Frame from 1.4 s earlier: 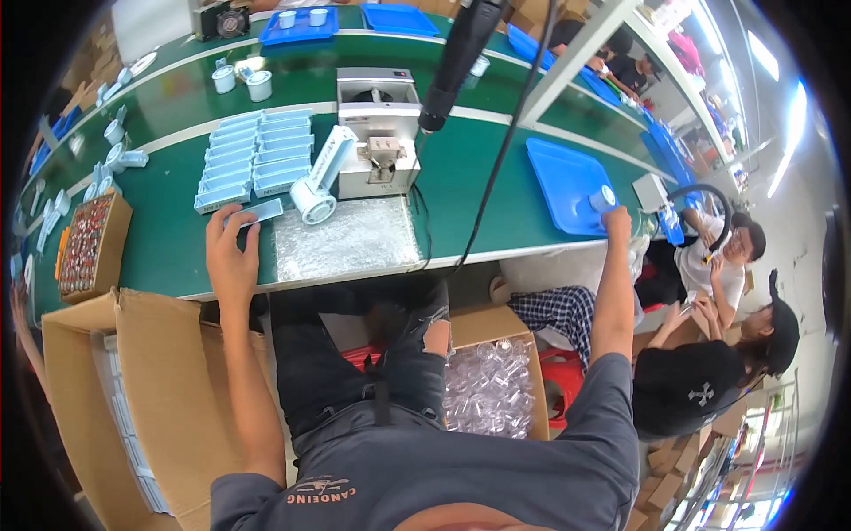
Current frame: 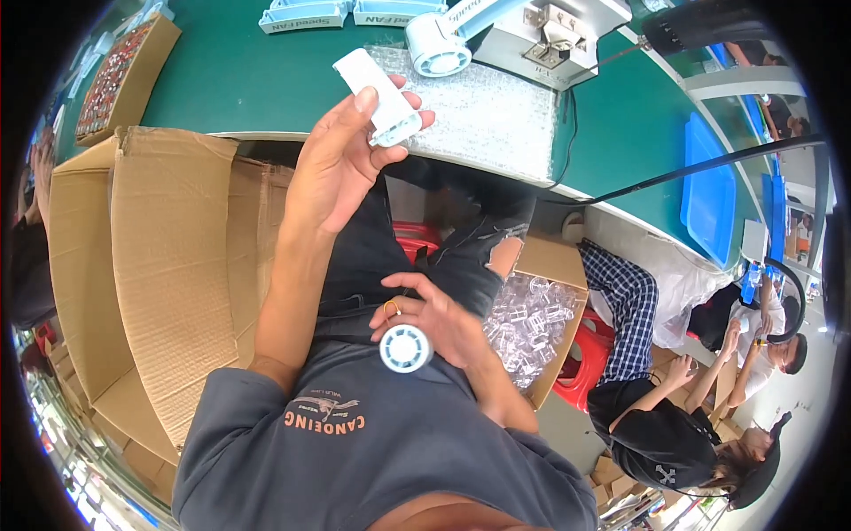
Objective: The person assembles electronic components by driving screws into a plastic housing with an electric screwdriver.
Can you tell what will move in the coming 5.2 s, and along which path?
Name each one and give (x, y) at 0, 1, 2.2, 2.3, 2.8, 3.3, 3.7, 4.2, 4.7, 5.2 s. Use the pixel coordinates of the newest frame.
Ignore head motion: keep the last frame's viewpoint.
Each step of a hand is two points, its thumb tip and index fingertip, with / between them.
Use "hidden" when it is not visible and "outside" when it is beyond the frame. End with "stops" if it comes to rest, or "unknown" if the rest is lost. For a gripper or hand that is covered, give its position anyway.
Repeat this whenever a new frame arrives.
light blue fan handle shell: (378, 97) (414, 126) (433, 164) (439, 171) (430, 168) (382, 75) (430, 39) (424, 64) (425, 87) (418, 73)
round light blue fan head: (406, 348) (411, 382) (458, 269) (462, 265) (463, 266) (528, 226) (537, 133) (539, 129) (538, 130) (547, 128)
left hand: (361, 89)/(400, 84) (447, 143)/(447, 129) (471, 194)/(465, 164) (470, 202)/(468, 168) (470, 197)/(461, 170) (445, 109)/(434, 80) (478, 63)/(469, 46) (493, 85)/(473, 77) (495, 99)/(476, 86) (474, 73)/(474, 66)
right hand: (426, 304)/(387, 285) (387, 356)/(374, 371) (431, 231)/(429, 238) (439, 225)/(439, 236) (446, 230)/(443, 218) (516, 169)/(519, 157) (498, 87)/(504, 83) (488, 102)/(492, 95) (488, 114)/(494, 111) (509, 110)/(517, 100)

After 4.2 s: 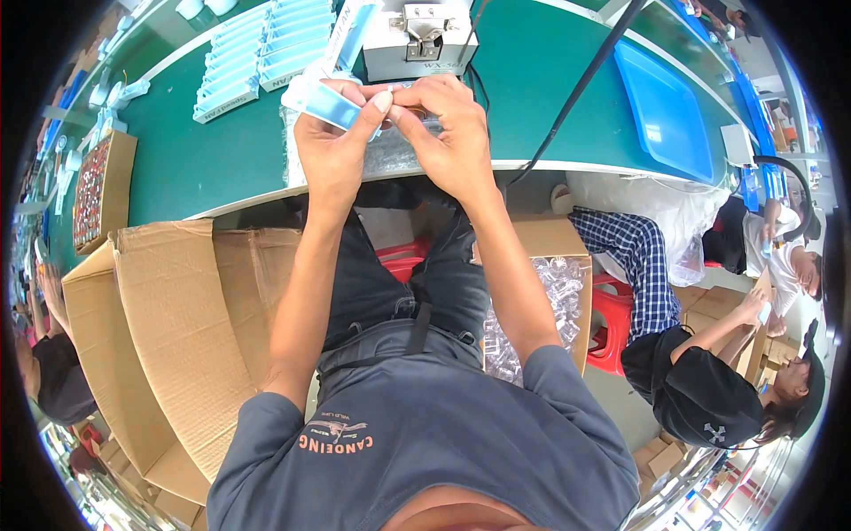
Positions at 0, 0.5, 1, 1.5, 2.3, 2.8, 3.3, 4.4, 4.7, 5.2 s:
light blue fan handle shell: (332, 106) (340, 124) (328, 115) (343, 112) (359, 115) (406, 90) (410, 87) (436, 90) (437, 89) (428, 63)
round light blue fan head: (423, 122) (425, 125) (431, 120) (425, 116) (428, 123) (433, 127) (429, 130) (431, 118) (427, 121) (416, 105)
left hand: (384, 101)/(365, 102) (392, 112)/(370, 109) (359, 99)/(363, 92) (319, 96)/(364, 91) (375, 106)/(374, 91) (434, 116)/(419, 86) (408, 117)/(406, 101) (444, 131)/(424, 66) (444, 137)/(424, 69) (440, 130)/(425, 82)
right hand: (390, 117)/(390, 109) (395, 127)/(398, 122) (413, 116)/(414, 104) (415, 125)/(414, 114) (401, 140)/(412, 94) (424, 115)/(425, 82) (419, 125)/(430, 79) (450, 89)/(458, 37) (453, 99)/(455, 47) (434, 88)/(431, 32)

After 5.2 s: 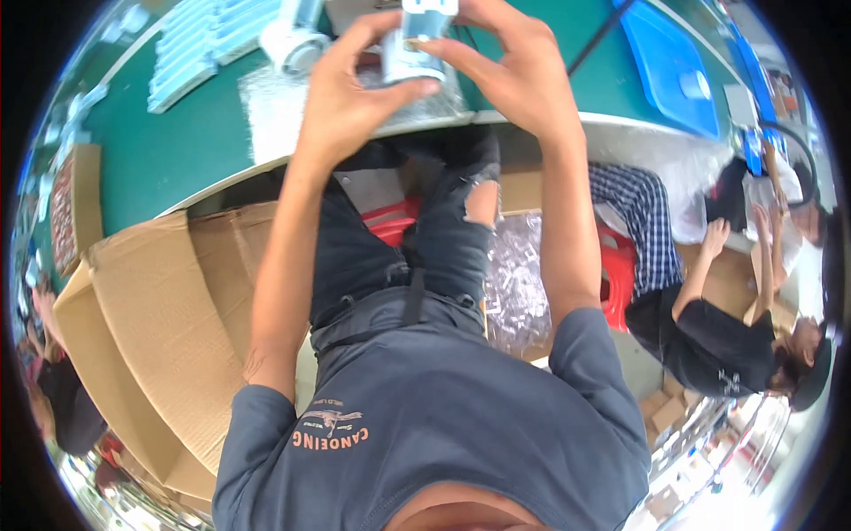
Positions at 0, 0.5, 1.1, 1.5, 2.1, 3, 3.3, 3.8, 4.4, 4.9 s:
light blue fan handle shell: (425, 16) (479, 50) (444, 29) (387, 34) (392, 34) (412, 21) (418, 24) (425, 34) (456, 81) (447, 73)
round light blue fan head: (414, 62) (445, 84) (435, 75) (410, 75) (411, 75) (414, 73) (415, 75) (420, 79) (438, 122) (436, 120)
left hand: (441, 89)/(422, 38) (471, 116)/(449, 51) (456, 105)/(427, 53) (435, 93)/(407, 51) (434, 91)/(398, 48) (435, 88)/(397, 41) (438, 87)/(400, 38) (442, 93)/(405, 47) (456, 138)/(432, 85) (450, 139)/(426, 86)
right hand: (435, 42)/outside (482, 76)/(475, 35) outside unknown

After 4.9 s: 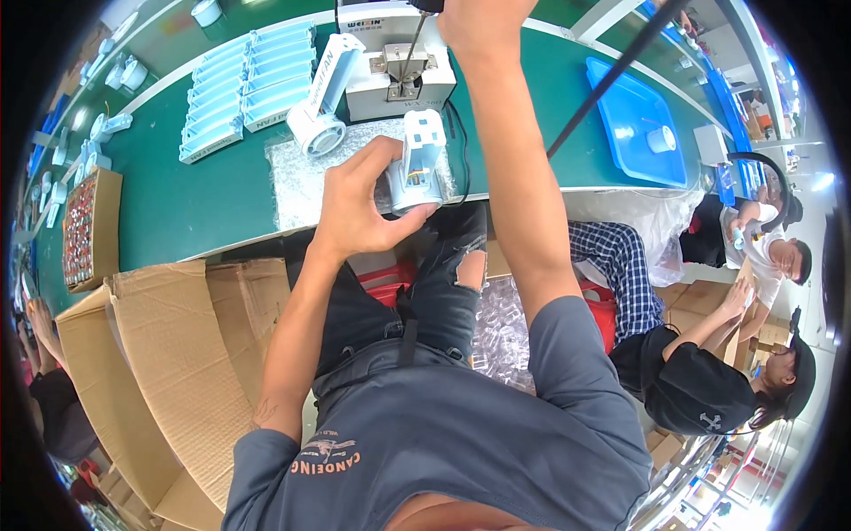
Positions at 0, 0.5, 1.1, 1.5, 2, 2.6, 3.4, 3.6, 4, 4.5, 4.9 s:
light blue fan handle shell: (423, 146) (408, 141) (419, 117) (417, 120) (422, 115) (437, 167) (398, 104) (400, 104) (402, 105) (400, 115) (407, 104)
round light blue fan head: (415, 189) (414, 182) (414, 162) (411, 164) (411, 164) (421, 193) (397, 154) stops
black electric screwdriver: (431, 5) (484, 10) (509, 65) (497, 69) (519, 53) (447, 1) (547, 48) (475, 47) (470, 46) (448, 58) (442, 41)
left hand: (427, 204)/(406, 159) (422, 196)/(401, 154) (427, 174)/(399, 127) (427, 175)/(399, 129) (426, 179)/(403, 133) (430, 206)/(423, 158) (415, 160)/(384, 118) unknown

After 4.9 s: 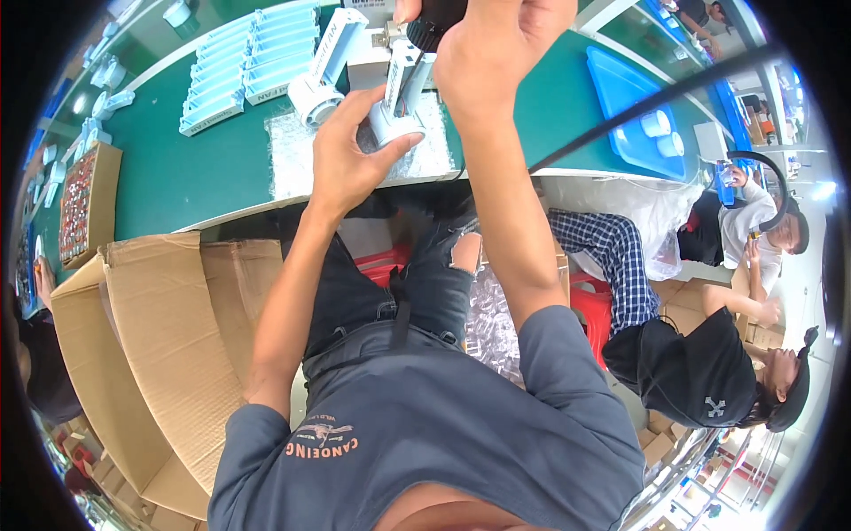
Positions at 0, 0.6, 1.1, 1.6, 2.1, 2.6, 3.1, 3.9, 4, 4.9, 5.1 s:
light blue fan handle shell: (406, 77) (397, 88) (206, 25) (369, 116) (296, 139) (131, 58) outside outside stops
round light blue fan head: (398, 125) (383, 140) (257, 74) (302, 185) (304, 239) (194, 88) (240, 6) (194, 5) stops
light blue handheld fan housing with head and handle: (326, 72) (326, 72) (326, 72) (326, 72) (326, 72) (326, 72) (326, 72) (326, 72) (326, 72) (371, 97) (354, 91)
black electric screwdriver: (441, 19) outside outside outside outside outside outside outside outside outside outside
left hand: (415, 137)/(390, 92) (413, 157)/(393, 105) (284, 77)/(255, 45) (378, 174)/(357, 125) (344, 176)/(352, 144) (171, 74)/(198, 42) (269, 5)/outside (275, 99)/(277, 78) (297, 103)/(291, 71) (382, 141)/(358, 88) (378, 132)/(354, 86)

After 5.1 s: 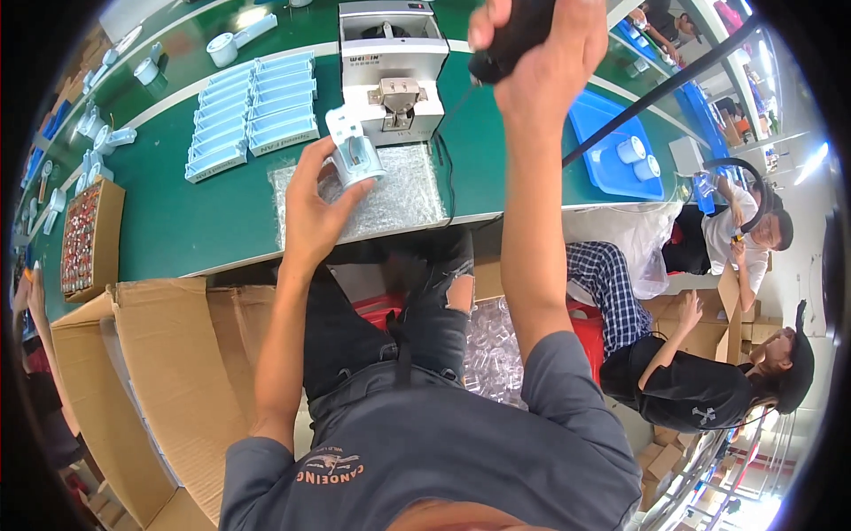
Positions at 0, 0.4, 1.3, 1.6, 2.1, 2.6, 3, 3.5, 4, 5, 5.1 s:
black electric screwdriver: (519, 33) (424, 29) (388, 75) (385, 73) (434, 34) (465, 60) (384, 83) (378, 78) (422, 46) (382, 87) (381, 88)

